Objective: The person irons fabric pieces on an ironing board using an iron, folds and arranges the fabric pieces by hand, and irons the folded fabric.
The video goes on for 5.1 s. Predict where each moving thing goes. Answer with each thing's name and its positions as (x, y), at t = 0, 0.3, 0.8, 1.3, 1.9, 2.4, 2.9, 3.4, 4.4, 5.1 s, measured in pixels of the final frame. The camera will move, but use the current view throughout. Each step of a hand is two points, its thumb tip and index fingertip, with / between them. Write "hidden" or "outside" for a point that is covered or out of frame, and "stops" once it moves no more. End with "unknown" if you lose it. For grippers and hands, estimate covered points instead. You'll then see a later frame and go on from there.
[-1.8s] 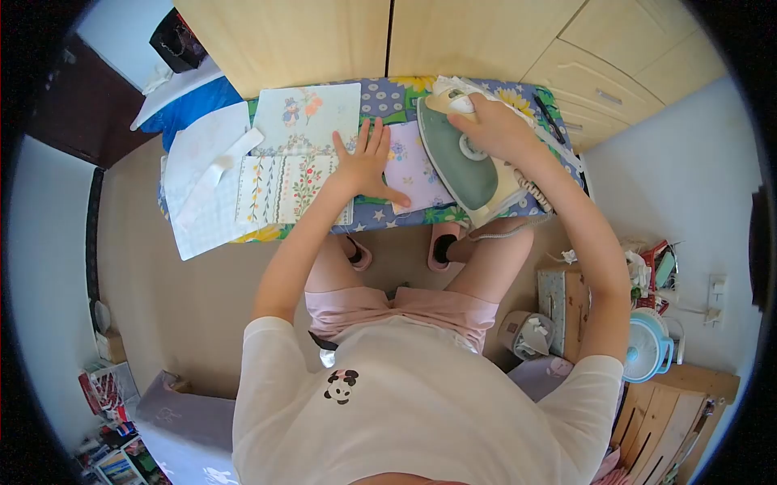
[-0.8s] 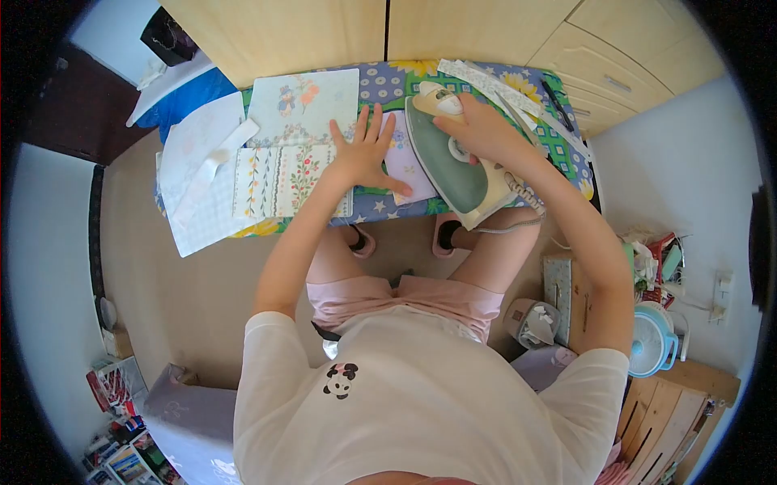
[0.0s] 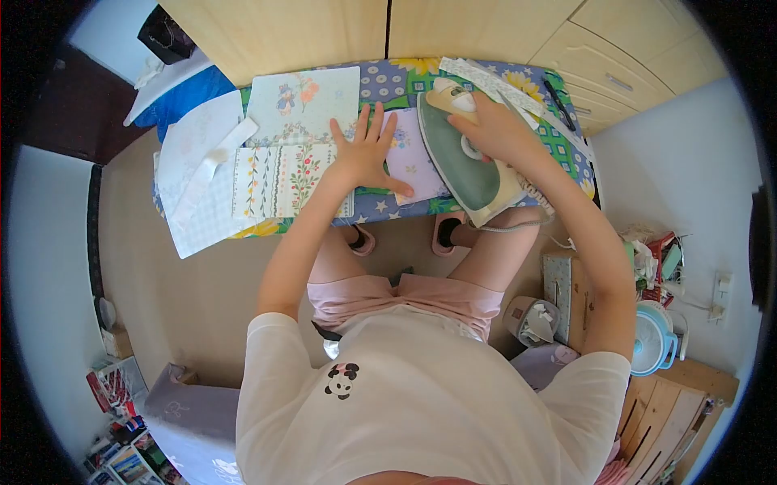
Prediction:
green and cream iron: (471, 154) (477, 156) (483, 156) (500, 156) (451, 148) (481, 153) (487, 149) (457, 150) (460, 147) (470, 158)
right hand: (450, 119)/(470, 106) (458, 125)/(478, 113) (467, 126)/(483, 118) (487, 122)/(498, 111) (426, 115)/(440, 104) (465, 119)/(481, 112) (470, 112)/(481, 104) (437, 116)/(456, 109) (442, 110)/(467, 101) (455, 124)/(479, 110)

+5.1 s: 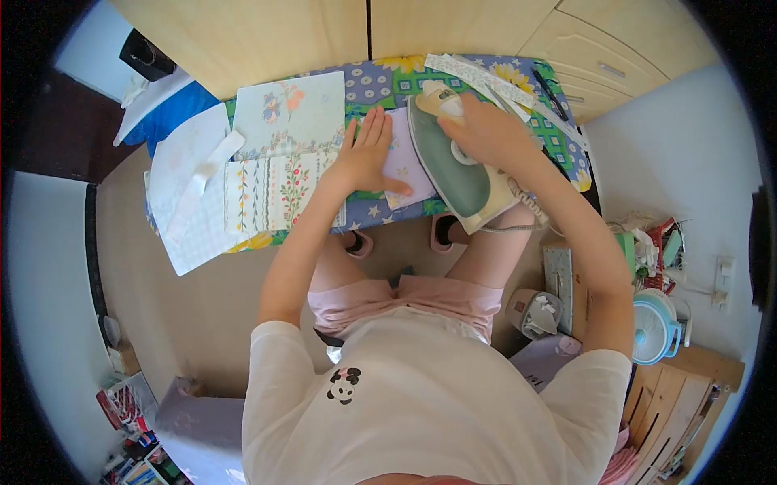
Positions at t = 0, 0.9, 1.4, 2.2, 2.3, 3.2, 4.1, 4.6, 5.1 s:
green and cream iron: (461, 156) (464, 147) (469, 151) (474, 132) (486, 140) (491, 143) (491, 143) (491, 143) (485, 140)
lilac floral fabric piece: (403, 160) hidden hidden hidden (405, 161) (386, 224) (379, 202) (387, 172) (405, 181)
right hand: (443, 124)/(467, 107) (444, 116)/(464, 100) (448, 117)/(472, 114) (452, 93)/(474, 89) (465, 98)/(486, 95) (421, 222)/(435, 186) (419, 233)/(408, 238) (523, 236)/(516, 221) (482, 126)/(486, 84)

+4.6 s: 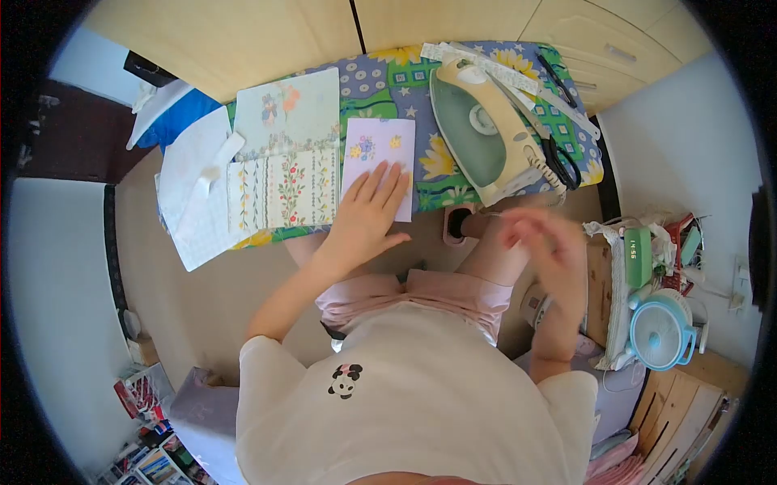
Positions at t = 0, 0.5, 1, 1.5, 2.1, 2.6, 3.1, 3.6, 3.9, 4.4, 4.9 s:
green and cream iron: (482, 131) (481, 130) (462, 137) (446, 150) (446, 150) (454, 150) (466, 146) (493, 144) (507, 144) (493, 139) (456, 142)
lilac floral fabric piece: (378, 167) (397, 176) (387, 173) (387, 171) (388, 172) (388, 170) (392, 170) (396, 171) (403, 184) (398, 155) (397, 160)
left hand: (404, 223)/(408, 183) (375, 220)/(400, 204) (361, 210)/(378, 181) (405, 188)/(388, 148) (415, 197)/(384, 152) (417, 197)/(383, 151) unknown
right hand: (514, 233)/(506, 217) (476, 115)/(480, 71) (444, 108)/(449, 79) (421, 121)/(435, 91) (429, 119)/(443, 87) (434, 117)/(451, 90) (448, 116)/(463, 90) (480, 113)/(481, 88) (504, 111)/(506, 84) (484, 100)/(487, 74) (434, 108)/(441, 82)

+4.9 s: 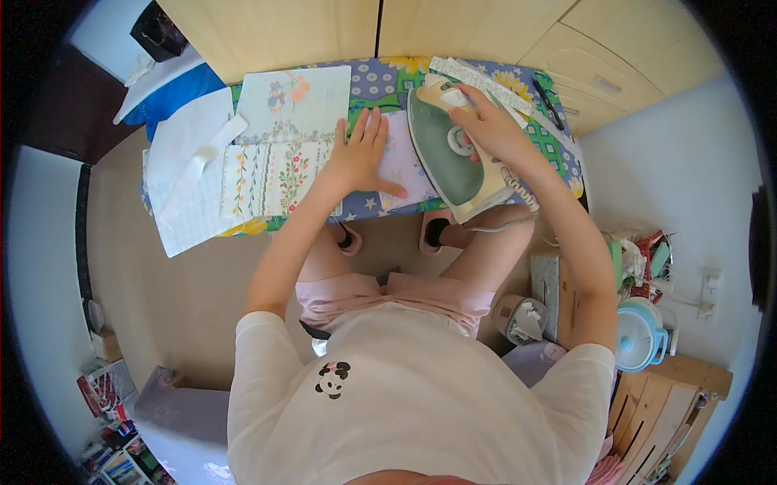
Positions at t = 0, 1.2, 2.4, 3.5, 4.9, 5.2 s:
green and cream iron: (460, 149) (466, 166) (485, 133) stops
lilac floral fabric piece: (399, 161) (401, 161) (414, 168) (473, 227) (384, 247) (377, 253)
white floral striped fabric piece: (279, 179) (279, 179) (279, 179) (341, 183) (353, 195) (353, 195)
pale green printed gingham panel: (294, 104) (294, 104) (294, 104) (341, 116) (333, 125) (333, 125)
left hand: (400, 198)/(379, 119) (400, 198)/(380, 117) (411, 166)/(408, 158) (389, 224)/(392, 201) (410, 296)/(364, 216) (399, 289)/(362, 218)
right hand: (451, 115)/(455, 93) (463, 137)/(470, 111) (390, 203)/(408, 156) (491, 228)/(489, 211) (390, 266)/(377, 238) (392, 277)/(375, 242)

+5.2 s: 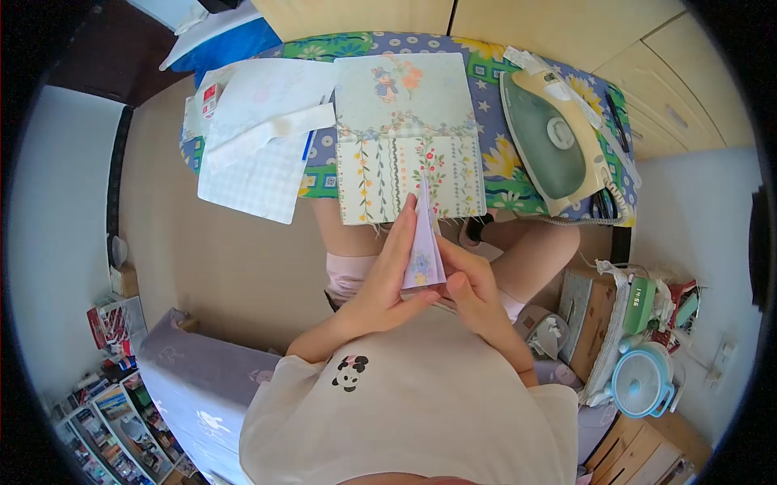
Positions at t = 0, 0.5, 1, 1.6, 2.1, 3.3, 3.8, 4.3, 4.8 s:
lilac floral fabric piece: (424, 246) (425, 243) (417, 239) (402, 185) (404, 186) (409, 184) (422, 188) (404, 184) (393, 177)
white floral striped fabric piece: (409, 179) (409, 179) (409, 179) (409, 179) (409, 179) (499, 186) (549, 301) (515, 347) (458, 268)
left hand: (438, 289)/(416, 206) (427, 281)/(417, 214) (399, 270)/(398, 219) (326, 146)/(326, 136) (332, 121)/(338, 100) (389, 139)/(393, 134) (401, 152)/(402, 146) (392, 147)/(394, 145) (392, 144)/(415, 123)
right hand: (435, 276)/(424, 233) (438, 281)/(424, 237) (439, 268)/(419, 235) (461, 142)/(464, 131) (455, 141)/(463, 135) (510, 187)/(510, 171) (605, 296)/(604, 287) (564, 334)/(553, 334) (515, 211)/(507, 199)

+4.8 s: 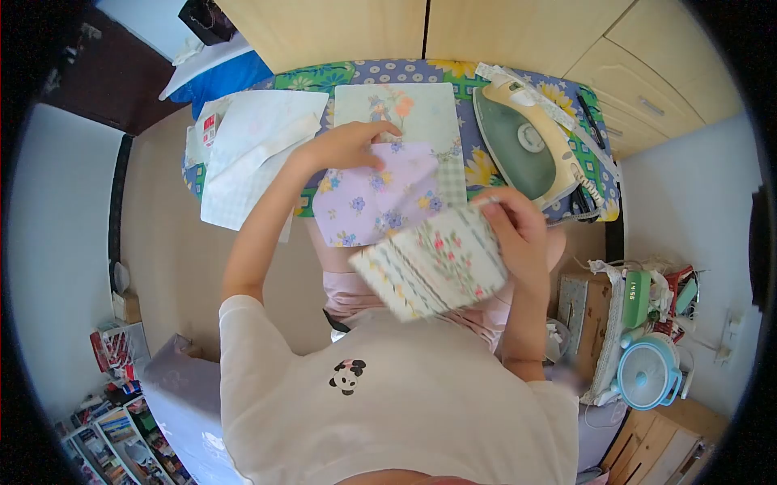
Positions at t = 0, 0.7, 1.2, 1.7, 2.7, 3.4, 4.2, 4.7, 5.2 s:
lilac floral fabric piece: (378, 194) (359, 187) (377, 210) (391, 187) (383, 143) (384, 144) (391, 95) (398, 128) (398, 176)
white floral striped fabric piece: (431, 262) (416, 231) (467, 322) (448, 317) (380, 193) (388, 198) (391, 125) (404, 168) (401, 218)
left hand: (375, 163)/(395, 143) (346, 167)/(348, 157) (393, 171)/(399, 166) (400, 149)/(402, 152) (344, 169)/(345, 145) (349, 164)/(343, 129) (350, 124)/(341, 108) (364, 160)/(362, 147) (374, 215)/(363, 182)
right hand: (486, 211)/(477, 200) (467, 207)/(460, 199) (498, 304)/(485, 303) (483, 305)/(471, 304) (433, 172)/(435, 146) (423, 161)/(431, 119) (446, 121)/(452, 108) (438, 149)/(443, 144) (420, 221)/(432, 183)

